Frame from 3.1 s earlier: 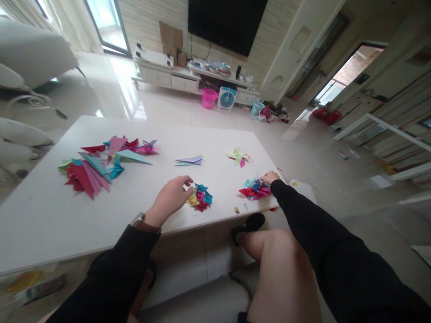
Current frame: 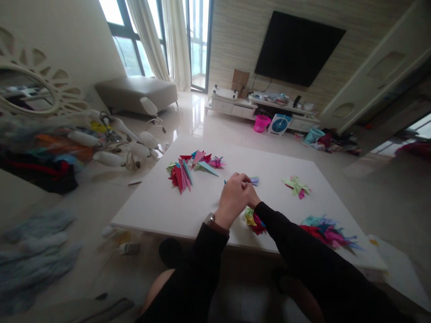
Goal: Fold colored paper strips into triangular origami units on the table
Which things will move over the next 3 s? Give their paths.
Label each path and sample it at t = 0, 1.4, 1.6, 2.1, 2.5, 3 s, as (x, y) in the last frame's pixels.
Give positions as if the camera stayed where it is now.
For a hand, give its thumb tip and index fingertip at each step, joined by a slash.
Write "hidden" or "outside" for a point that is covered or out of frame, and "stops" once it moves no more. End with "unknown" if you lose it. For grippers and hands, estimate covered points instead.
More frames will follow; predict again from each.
blue paper crane: hidden (296, 207) (293, 210) (297, 210) (327, 205) (316, 215)
left hand: (247, 186)/(251, 185) (280, 208)/(274, 208) (279, 209)/(272, 208) (278, 207)/(271, 203) (273, 207)/(268, 205) (272, 208)/(269, 206)
right hand: (230, 191)/(230, 191) (285, 211)/(288, 203) (283, 212)/(285, 206) (290, 210)/(289, 211) (326, 207)/(325, 207) (319, 216)/(317, 213)

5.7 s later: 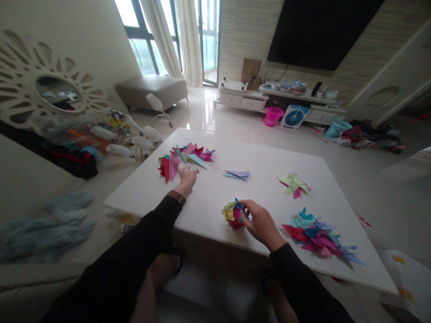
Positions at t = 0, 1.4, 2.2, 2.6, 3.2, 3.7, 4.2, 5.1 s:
light blue paper plane: hidden (251, 173) (246, 185) (247, 173) (235, 174) stops
light blue paper plane: (197, 161) (197, 161) (197, 161) (197, 161) (197, 161) (196, 160) (203, 158) (237, 167)
right hand: (242, 212)/(237, 205) (243, 188)/(245, 181) (254, 186)/(258, 189) (254, 174)/(260, 177) (246, 174)/(250, 173) (199, 173)/(198, 168) (208, 168)/(209, 168) (242, 184)/(240, 181)

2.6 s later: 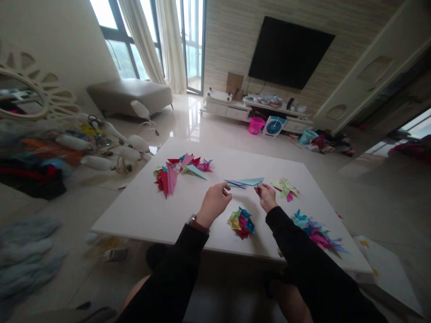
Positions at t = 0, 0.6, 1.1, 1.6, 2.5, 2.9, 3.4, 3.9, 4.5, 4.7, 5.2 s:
light blue paper plane: (251, 182) (237, 184) stops
light blue paper plane: (195, 170) (195, 170) (195, 170) (207, 170) (245, 178) (249, 174) (253, 174) (252, 174) (259, 174) (264, 177) (272, 190)
left hand: (229, 195)/(231, 192) (232, 200)/(235, 197) (231, 193)/(234, 190) (219, 187)/(219, 188) (254, 192)/(250, 194) (252, 181)/(249, 181) (257, 185)/(254, 184) (256, 184)/(255, 188) (256, 186)/(253, 186) (258, 187)/(255, 185) (255, 195)/(257, 189)
right hand: (256, 183)/(261, 185) (246, 183)/(249, 182) (200, 184)/(198, 179) (214, 180)/(214, 179) (252, 195)/(249, 192) (251, 183)/(249, 182) (256, 187)/(253, 186) (256, 189)/(254, 186) (255, 187)/(254, 188) (261, 185)/(258, 188) (280, 190)/(283, 190)

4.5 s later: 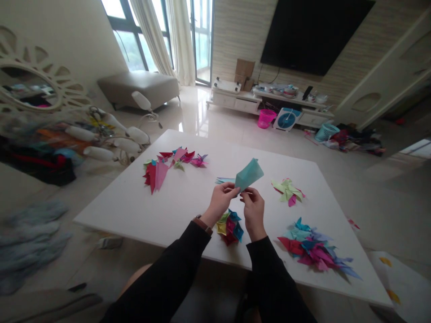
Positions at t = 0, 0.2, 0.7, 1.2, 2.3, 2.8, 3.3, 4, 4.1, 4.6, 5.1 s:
light blue paper plane: (249, 175) (253, 181) (260, 199) (251, 200) (237, 182) (233, 182) stops
light green paper crane: (178, 165) (178, 165) (178, 165) (178, 165) (178, 165) (178, 165) (199, 176) (252, 203) (252, 198) (248, 193) (248, 195)
left hand: (243, 189)/(241, 189) (244, 191)/(242, 188) (240, 200)/(244, 194) (232, 190)/(228, 187) (230, 179)/(222, 174) unknown
right hand: (243, 191)/(242, 191) (249, 190)/(246, 192) (270, 197)/(275, 197) (251, 199)/(256, 201) (262, 198)/(266, 198) (259, 204)/(262, 204) (252, 202)/(256, 203) (264, 204)/(262, 200) (260, 205)/(260, 200) (250, 198)/(251, 196) (251, 198)/(252, 200)

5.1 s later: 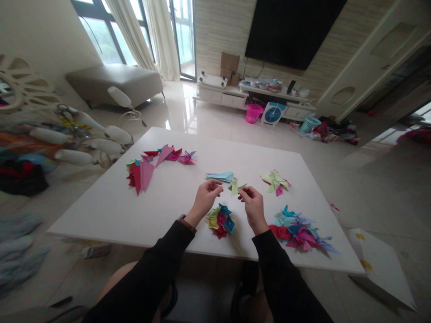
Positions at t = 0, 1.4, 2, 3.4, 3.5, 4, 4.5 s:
light green paper crane: (235, 187) (234, 186) (234, 188) (236, 191) (236, 192) (305, 206) (301, 222)
left hand: (224, 187)/(224, 184) (231, 188)/(231, 188) (232, 189)/(231, 190) (233, 193)/(233, 191) stops
right hand: (238, 189)/(239, 192) (235, 191)/(241, 187) (235, 191)/(240, 189) (242, 189)/(242, 191) (243, 191)/(243, 193) (308, 208)/(308, 208) (312, 221)/(312, 219)

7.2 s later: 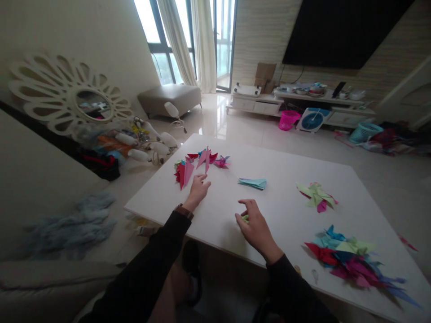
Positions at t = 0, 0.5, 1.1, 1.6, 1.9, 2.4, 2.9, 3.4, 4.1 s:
pink paper plane: (207, 162) (251, 174) (262, 183) (259, 184) (259, 183) (259, 185) (265, 185) (264, 184) (255, 183)
left hand: (209, 181)/(208, 176) (244, 198)/(242, 193) (252, 209)/(253, 197) (254, 209)/(254, 199) (254, 207)/(256, 199) (255, 206)/(257, 201) (255, 206)/(255, 200) stops
right hand: (238, 214)/(237, 203) (257, 192)/(258, 192) (259, 194)/(262, 195) (255, 193)/(257, 194) (255, 193)/(258, 194) (258, 195)/(263, 196) (257, 192)/(257, 197) (258, 192)/(257, 197) (252, 196)/(253, 198)

